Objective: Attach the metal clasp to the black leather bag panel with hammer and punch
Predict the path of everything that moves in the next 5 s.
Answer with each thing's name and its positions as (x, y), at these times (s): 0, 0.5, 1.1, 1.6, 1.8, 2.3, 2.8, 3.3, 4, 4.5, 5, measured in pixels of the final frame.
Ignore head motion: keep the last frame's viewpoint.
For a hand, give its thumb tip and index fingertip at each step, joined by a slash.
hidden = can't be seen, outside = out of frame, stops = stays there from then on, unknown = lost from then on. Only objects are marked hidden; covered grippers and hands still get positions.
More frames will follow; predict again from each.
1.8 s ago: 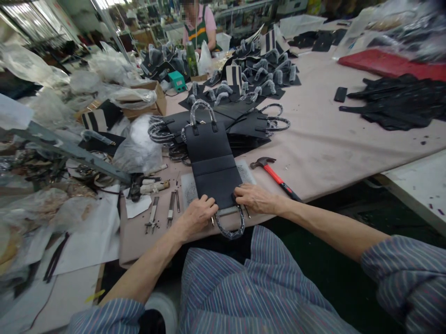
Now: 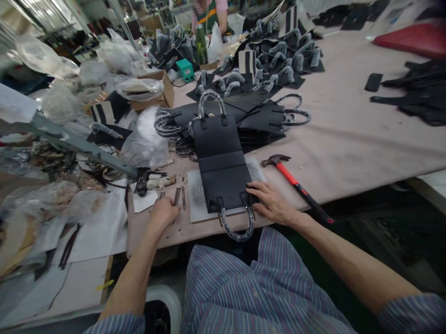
thick metal punch: (177, 196) (177, 196) (177, 196) (163, 204) (165, 189) (212, 188) (220, 190) stops
left hand: (177, 207)/(173, 208) (178, 206)/(174, 208) (163, 205)/(161, 207) (178, 207)/(171, 209) (180, 194)/(175, 194) (220, 195)/(219, 193) (225, 197)/(223, 194) stops

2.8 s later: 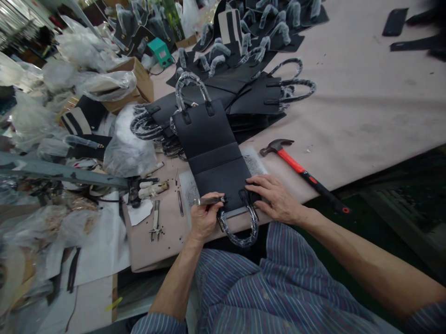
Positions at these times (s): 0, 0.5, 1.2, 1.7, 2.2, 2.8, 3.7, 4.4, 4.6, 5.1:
red and black claw hammer: (301, 171) (301, 171) (301, 171) (301, 171) (301, 171) (301, 171) (294, 166) (310, 148) (284, 183) outside
thick metal punch: (210, 200) (213, 202) (213, 202) (211, 203) (211, 203) (215, 202) (220, 197) stops
left hand: (221, 202)/(219, 198) (223, 203)/(222, 200) (223, 202)/(221, 199) (222, 203)/(220, 200) (222, 203)/(220, 200) (223, 202)/(223, 199) (226, 201)/(229, 199) stops
right hand: (256, 202)/(244, 189) (256, 201)/(245, 189) (257, 201)/(245, 189) (257, 201)/(246, 189) (257, 201)/(246, 189) (257, 201)/(246, 189) (295, 179)/(294, 169) (312, 193)/(322, 197) (309, 220)/(332, 219) (354, 204)/(358, 212)

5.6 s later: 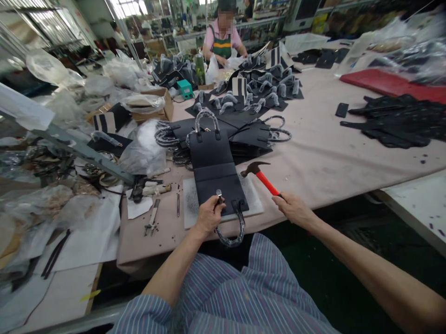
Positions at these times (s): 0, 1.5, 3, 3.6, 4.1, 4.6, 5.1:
red and black claw hammer: (271, 188) (274, 190) (274, 190) (274, 190) (271, 192) (276, 185) (319, 156)
right hand: (274, 195)/(280, 205) (246, 204)/(234, 197) (245, 205)/(234, 197) (248, 205)/(238, 196) (274, 200)/(277, 201) (273, 190)/(277, 193) (293, 183)/(302, 193)

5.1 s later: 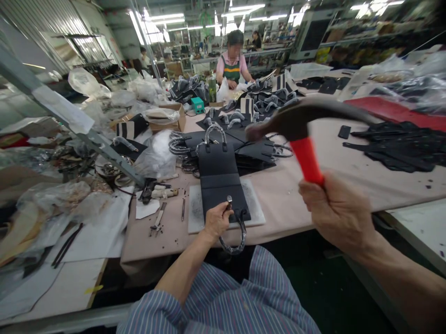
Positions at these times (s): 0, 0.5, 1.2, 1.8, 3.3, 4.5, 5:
red and black claw hammer: (311, 172) (296, 190) (284, 203) stops
thick metal punch: (229, 203) (229, 205) (227, 204) (206, 196) (174, 209) stops
thin metal punch: (183, 209) (183, 209) (183, 209) (183, 209) (201, 198) (221, 205) (225, 206)
left hand: (229, 212)/(232, 211) (229, 212)/(232, 211) (230, 211)/(232, 210) (213, 195)/(210, 201) (206, 197)/(201, 198) (226, 204)/(225, 205) (228, 207)/(230, 208)

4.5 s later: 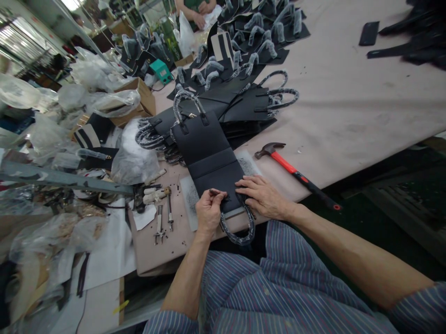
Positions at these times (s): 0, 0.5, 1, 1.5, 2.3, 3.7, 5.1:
black leather bag panel with handles: (212, 164) (212, 164) (212, 164) (212, 164) (212, 164) (212, 164) (188, 231)
red and black claw hammer: (295, 173) (295, 173) (289, 169) (283, 154) (302, 139) (292, 175) (292, 175)
thin metal punch: (217, 194) (222, 194) (224, 195) (224, 194) (224, 194) (183, 190) hidden
left hand: (221, 193)/(221, 194) (224, 196)/(227, 196) (226, 198)/(230, 198) (227, 198)/(230, 198) (226, 198)/(229, 198) (186, 188)/(186, 190) (161, 256)/(156, 239)
right hand: (247, 200)/(234, 193) (247, 201)/(235, 194) (287, 177)/(289, 171) (278, 173)/(284, 183) (276, 180)/(285, 187) (245, 199)/(232, 192) unknown

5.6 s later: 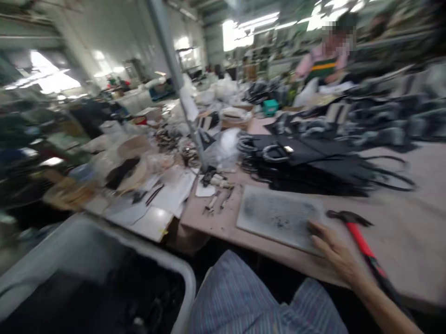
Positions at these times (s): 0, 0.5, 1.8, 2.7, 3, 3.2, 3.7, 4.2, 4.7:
black leather bag panel with handles: (314, 151) (314, 151) (295, 181) (290, 189) (288, 188) (292, 190) (288, 188) stops
thick metal punch: (226, 199) (226, 199) (226, 199) (226, 199) (226, 199) (226, 199) (222, 196) (226, 199) (249, 201)
right hand: (316, 238)/(309, 224) (314, 224)/(305, 216) (315, 229)/(311, 208) (313, 234)/(301, 222) (315, 232)/(305, 223) stops

